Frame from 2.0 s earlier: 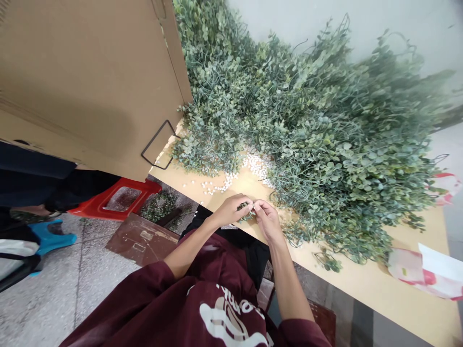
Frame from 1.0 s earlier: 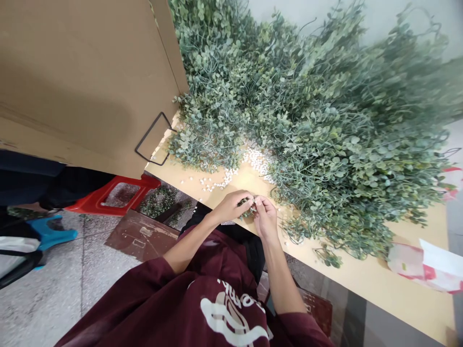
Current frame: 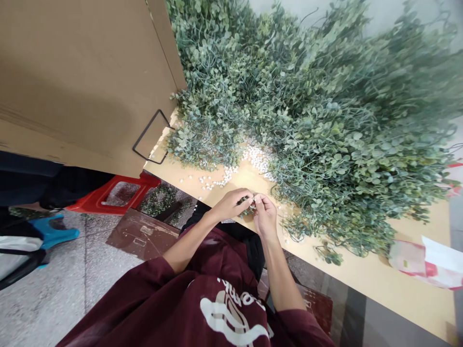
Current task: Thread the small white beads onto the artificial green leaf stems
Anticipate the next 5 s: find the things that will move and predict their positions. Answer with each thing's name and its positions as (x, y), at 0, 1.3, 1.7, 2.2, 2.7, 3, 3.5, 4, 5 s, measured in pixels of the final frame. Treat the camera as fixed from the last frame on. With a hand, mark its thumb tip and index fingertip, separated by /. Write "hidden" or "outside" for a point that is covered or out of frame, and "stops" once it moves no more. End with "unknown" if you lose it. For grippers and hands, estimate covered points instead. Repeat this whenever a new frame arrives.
green leaf sprig: (247, 207) (247, 208) (247, 207) (251, 202) (249, 188) (249, 188) (251, 191) (250, 192) (250, 194)
left hand: (254, 200)/(253, 204) (253, 198)/(251, 204) (253, 198)/(251, 204) (255, 198)/(257, 194) (253, 179)/(253, 181) (253, 181)/(252, 184) (253, 183)/(252, 187) stops
right hand: (257, 197)/(254, 200) (256, 197)/(254, 200) (255, 197)/(254, 200) (262, 191)/(259, 193) (258, 179)/(256, 181) (258, 179)/(257, 180) (260, 183)/(259, 182) (259, 185)/(258, 183) (256, 186)/(256, 185)

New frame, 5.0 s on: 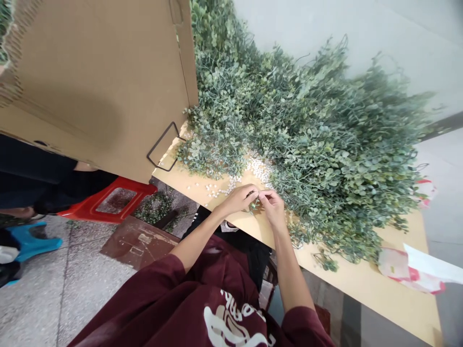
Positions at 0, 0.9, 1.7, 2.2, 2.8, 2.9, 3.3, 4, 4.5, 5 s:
left hand: (259, 193)/(258, 197) (260, 197)/(254, 192) (263, 199)/(262, 197) stops
right hand: (261, 194)/(259, 194) (269, 193)/(268, 193) (275, 197)/(268, 198) (272, 199)/(264, 202) (269, 199)/(263, 204) stops

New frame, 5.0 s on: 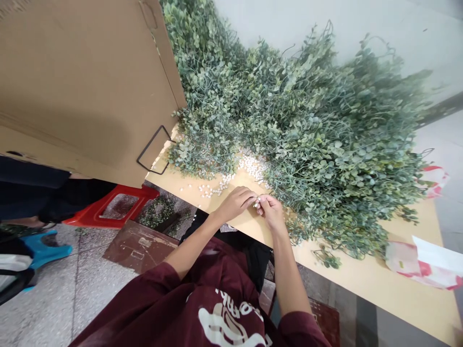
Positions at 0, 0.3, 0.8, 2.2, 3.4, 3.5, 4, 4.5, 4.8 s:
green leaf sprig: (254, 202) (254, 203) (254, 201) (216, 233) hidden hidden hidden hidden hidden
left hand: (255, 199)/(256, 201) (256, 199)/(256, 201) (254, 198)/(254, 199) (216, 238)/(220, 235) (230, 170)/(233, 165) (231, 168)/(235, 163) (244, 162)/(242, 159) (258, 204)/(259, 199) (240, 193)/(247, 181)
right hand: (260, 196)/(257, 202) (260, 196)/(256, 202) (258, 198)/(258, 196) (274, 201)/(264, 195) (236, 200)/(234, 201) (241, 199)/(237, 199) (249, 196)/(246, 185) (251, 195)/(259, 179) (254, 193)/(249, 190)

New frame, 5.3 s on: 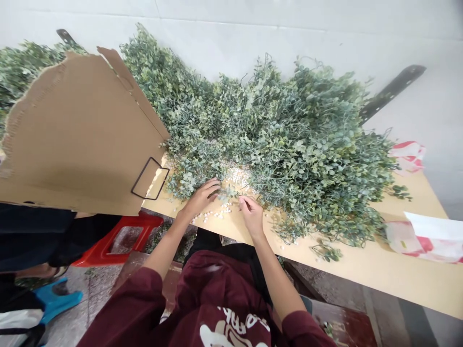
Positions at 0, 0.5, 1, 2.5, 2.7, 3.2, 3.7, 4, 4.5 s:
left hand: (218, 194)/(223, 189) (215, 189)/(221, 189) (216, 190)/(218, 191) (200, 180)/(203, 181) (200, 180)/(203, 181) (209, 183)/(209, 175) (206, 176)/(208, 176) (202, 168)/(204, 169) (193, 158)/(195, 160)
right hand: (242, 199)/(237, 199) (238, 206)/(233, 206) (244, 204)/(241, 205) (212, 186)/(211, 197) (213, 189)/(214, 199) (217, 180)/(216, 191) (219, 171)/(217, 183) (214, 181)/(213, 192) (221, 179)/(220, 191)

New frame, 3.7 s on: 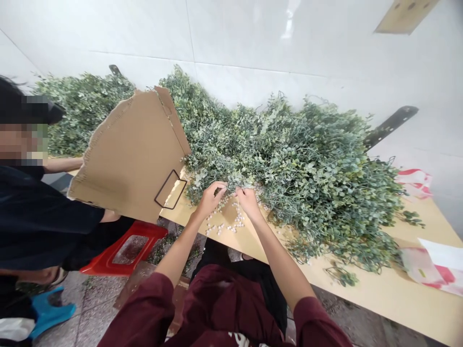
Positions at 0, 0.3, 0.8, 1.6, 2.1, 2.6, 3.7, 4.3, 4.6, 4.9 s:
green leaf sprig: hidden hidden (236, 195) (245, 191) (255, 206) (263, 209) (248, 224) (229, 225) (236, 217) (248, 220)
small green leaf sprig: hidden hidden hidden hidden hidden hidden (253, 221) (242, 217) (242, 214) (243, 211)
left hand: (225, 190)/(226, 190) (222, 182)/(223, 183) (214, 173)/(215, 175) (233, 195)/(239, 193) (232, 189)/(237, 189) (236, 191)/(240, 180) (252, 230)/(249, 214) (233, 225)/(233, 224) (239, 217)/(242, 211) (250, 221)/(254, 222)
right hand: (237, 186)/(233, 197) (231, 194)/(230, 205) (238, 194)/(236, 204) (241, 194)/(236, 201) (244, 203)/(239, 204) (252, 211)/(247, 218) (249, 236)/(246, 244) (242, 233)/(242, 245) (257, 219)/(251, 215) (263, 217)/(260, 211)

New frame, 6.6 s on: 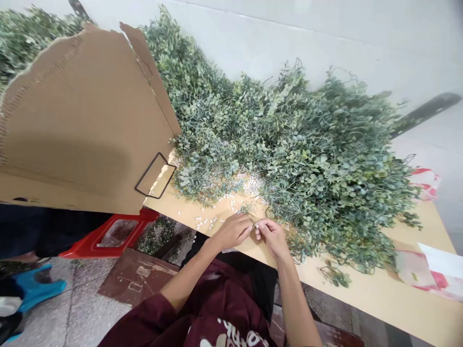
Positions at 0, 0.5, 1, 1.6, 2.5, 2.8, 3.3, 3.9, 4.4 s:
green leaf sprig: (252, 227) (253, 227) (253, 226) (252, 227) (252, 230) (252, 229) (251, 229) (207, 224) (255, 270)
left hand: (253, 228)/(249, 232) (253, 228)/(249, 232) (253, 228)/(250, 233) (253, 227)/(251, 232) (254, 229)/(250, 236) (253, 228)/(250, 234) (252, 226)/(250, 234) (195, 218)/(200, 221) (261, 267)/(258, 253)
right hand: (259, 223)/(256, 228) (256, 223)/(256, 228) (258, 221)/(257, 228) (256, 221)/(256, 227) (256, 222)/(255, 229) (255, 222)/(255, 228) (255, 224)/(252, 224) (241, 224)/(239, 219) (246, 215)/(247, 220)

